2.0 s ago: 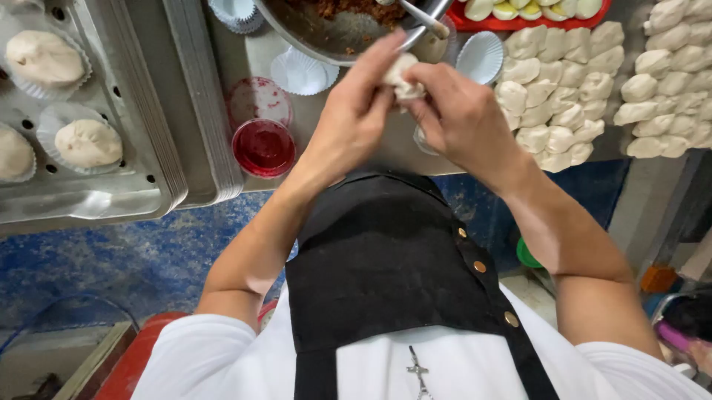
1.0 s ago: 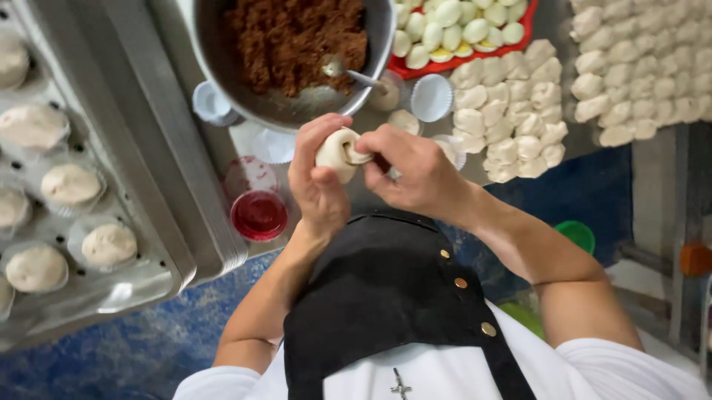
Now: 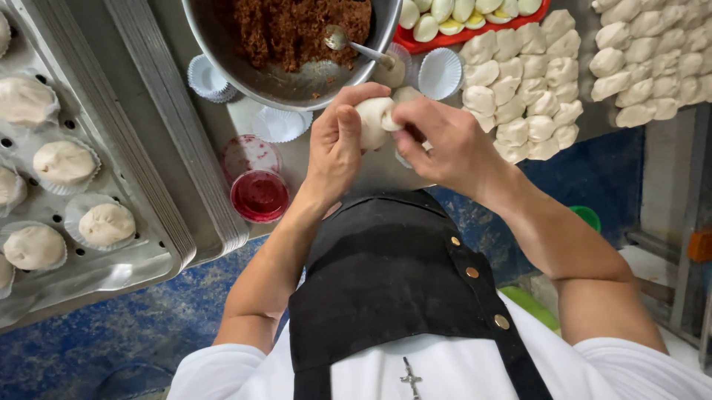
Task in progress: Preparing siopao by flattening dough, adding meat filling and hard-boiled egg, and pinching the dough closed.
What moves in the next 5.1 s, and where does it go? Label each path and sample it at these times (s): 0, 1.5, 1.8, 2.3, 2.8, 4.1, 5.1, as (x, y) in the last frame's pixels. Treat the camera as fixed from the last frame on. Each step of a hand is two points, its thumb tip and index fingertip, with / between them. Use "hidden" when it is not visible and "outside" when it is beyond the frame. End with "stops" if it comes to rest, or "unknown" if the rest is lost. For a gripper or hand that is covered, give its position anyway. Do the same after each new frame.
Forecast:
white filled dough bun: (375, 120) (358, 123) (363, 128) (424, 126) (419, 73) (488, 148) (488, 148)
white dough piece: hidden hidden hidden hidden hidden (500, 87) (344, 171)
white paper liner: (439, 73) (439, 73) (439, 73) (439, 73) (437, 62) (486, 153) (486, 153)
left hand: (348, 110)/(383, 95) (304, 119)/(336, 70) (326, 100)/(367, 109) (383, 114)/(382, 94) (392, 65)/(399, 67) (579, 259)/(588, 224) (258, 121)/(337, 41)
right hand: (396, 131)/(398, 115) (425, 101)/(429, 101) (381, 141)/(386, 78) (416, 131)/(429, 106) (426, 79)/(437, 52) (497, 94)/(510, 86) (353, 92)/(342, 58)

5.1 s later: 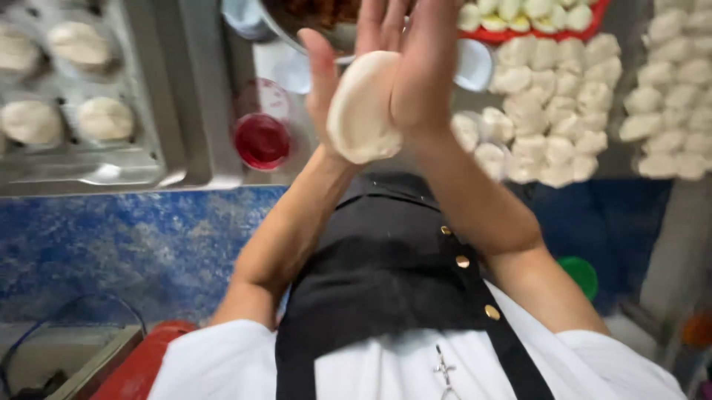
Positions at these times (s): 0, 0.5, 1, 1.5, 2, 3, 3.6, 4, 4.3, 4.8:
white dough piece: (365, 107) (275, 71) (285, 85) (284, 78) (279, 57) outside (255, 16) outside outside outside
metal spoon: (396, 16) (396, 16) outside outside (317, 7) outside outside outside (336, 17) outside
left hand: (298, 36)/outside outside (295, 87)/(298, 83) (270, 67)/(286, 65) (271, 49)/(286, 44) outside outside outside outside outside
right hand: (393, 20)/outside (283, 60)/(283, 22) (373, 5)/outside outside (340, 18)/(336, 14) (343, 2)/outside (326, 21)/(316, 8) (335, 25)/(326, 0) (360, 34)/(350, 32) (307, 38)/outside

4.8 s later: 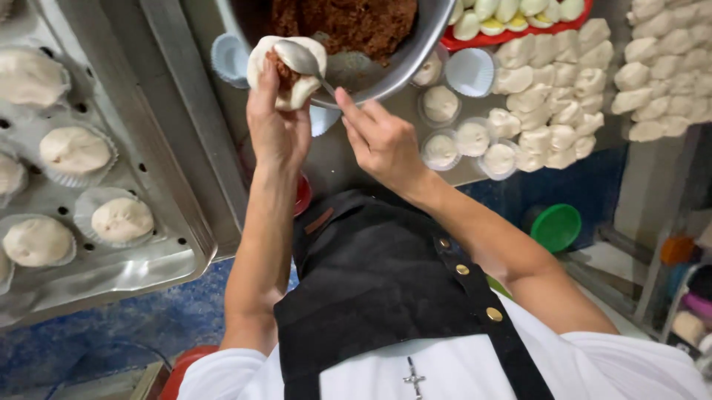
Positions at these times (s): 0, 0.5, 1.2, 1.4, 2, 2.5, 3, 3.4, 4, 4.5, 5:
white dough piece: (287, 71) (296, 73) (348, 83) (348, 85) (341, 122) (340, 135) (372, 152) (368, 149) (378, 151) (381, 143) (400, 146)
metal spoon: (310, 69) (369, 62) stops
hard-boiled egg half: hidden hidden outside (511, 0) (400, 134) (401, 140) (397, 143) (410, 149) (382, 147) (380, 150) (406, 161)
left hand: (264, 67)/(276, 46) (283, 67)/(284, 48) (341, 75)/(339, 62) (342, 78)/(337, 64) (344, 119)/(339, 102) (345, 129)/(344, 115) (379, 148)/(378, 137) (365, 138)/(373, 127) (386, 155)/(386, 126) (377, 153)/(376, 114) (411, 170)/(399, 125)
right hand: (349, 123)/(340, 91) (407, 86)/(400, 59) outside (514, 0)/outside (399, 136)/(397, 119) (396, 145)/(403, 126) (398, 148)/(399, 135) (412, 150)/(413, 129) (409, 169)/(400, 156) (434, 144)/(433, 134) (433, 168)/(444, 136)

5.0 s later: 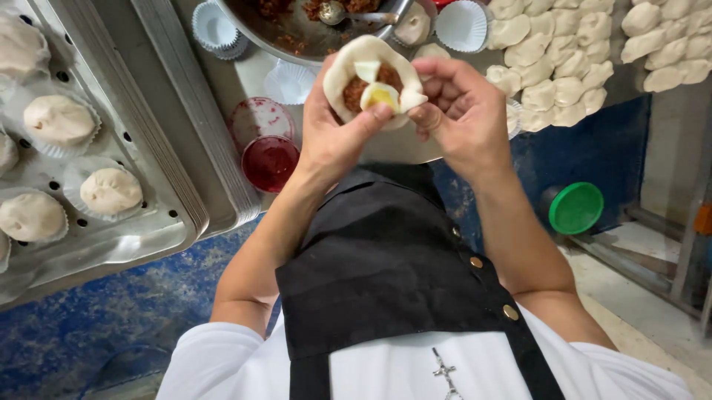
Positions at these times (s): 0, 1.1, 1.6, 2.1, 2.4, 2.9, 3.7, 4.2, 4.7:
white dough piece: (373, 81) (379, 115) (376, 95) (385, 88) (395, 90) (377, 117) (369, 107) (381, 89) (379, 96)
left hand: (387, 108)/(371, 59) (383, 125)/(400, 94) (368, 116)/(353, 51) (364, 98)/(371, 61) (376, 98)/(389, 64) (346, 139)/(372, 79) (302, 43)/(375, 36) (344, 78)/(388, 62) (366, 99)/(367, 36)
right hand: (410, 104)/(422, 67) (384, 128)/(393, 115) (394, 107)/(402, 91) (390, 104)/(412, 92) (390, 109)/(407, 75) (400, 126)/(408, 105) (396, 118)/(402, 98) (396, 107)/(405, 90) (395, 111)/(402, 99)

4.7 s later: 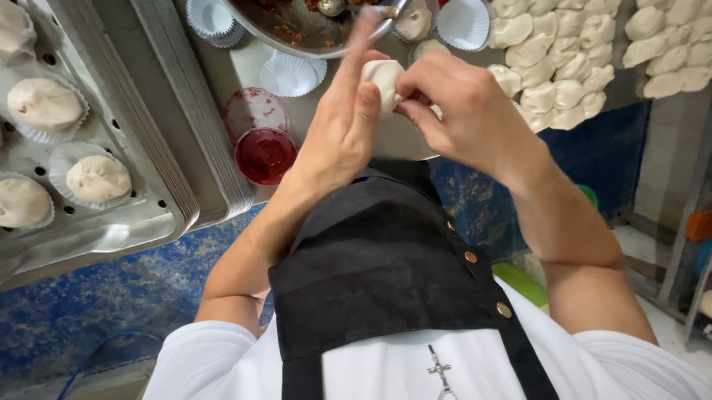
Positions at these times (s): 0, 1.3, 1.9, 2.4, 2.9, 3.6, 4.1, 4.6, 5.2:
white dough piece: (383, 86) (467, 5) (504, 4) (528, 54) (539, 103) hidden hidden hidden hidden
white paper liner: (463, 23) outside outside (524, 51) (537, 99) hidden hidden hidden hidden
white paper liner: hidden hidden (477, 0) (477, 0) (477, 0) (470, 19) outside outside outside
left hand: (369, 88)/(372, 21) (431, 23)/(429, 31) outside (482, 90)/(493, 107) (468, 73)/(457, 55) (480, 77)/(474, 42) (500, 61)/(492, 30) (500, 38)/(478, 20) (531, 78)/(525, 43)
right hand: (398, 102)/(406, 90) (463, 27)/outside (495, 26)/outside (520, 64)/(541, 42) (538, 109)/(552, 95) unknown

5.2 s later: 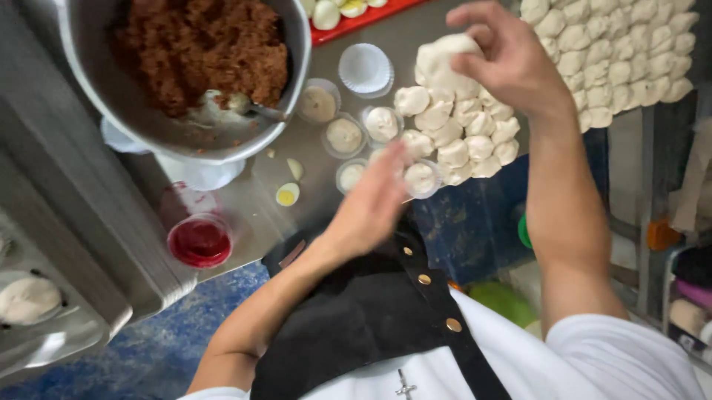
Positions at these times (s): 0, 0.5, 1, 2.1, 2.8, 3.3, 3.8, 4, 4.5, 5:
white dough piece: (447, 63) (321, 234) (225, 286) (257, 210) (226, 185) (215, 185) (195, 180) (183, 178) (161, 129) (171, 142)
metal spoon: (257, 109) (257, 109) (257, 109) (277, 110) (231, 90) (261, 107) (242, 115) (250, 124) (228, 109) (241, 105)
left hand: (403, 186)/(402, 151) (233, 180)/(296, 118) (283, 227)/(246, 160) (246, 209)/(264, 195) (218, 185)/(228, 173) (205, 182)/(216, 171) (186, 179)/(192, 163) (175, 180)/(184, 165) (132, 134)/(146, 108) (156, 138)/(157, 111)
right hand: (447, 67)/(447, 34) (263, 206)/(280, 147) (183, 319)/(154, 255) (263, 119)/(263, 99) (241, 115)/(214, 96) (251, 121)/(245, 117) (230, 135)/(219, 129) (242, 138)/(238, 134) (235, 148)/(206, 131) (242, 154)/(220, 129)

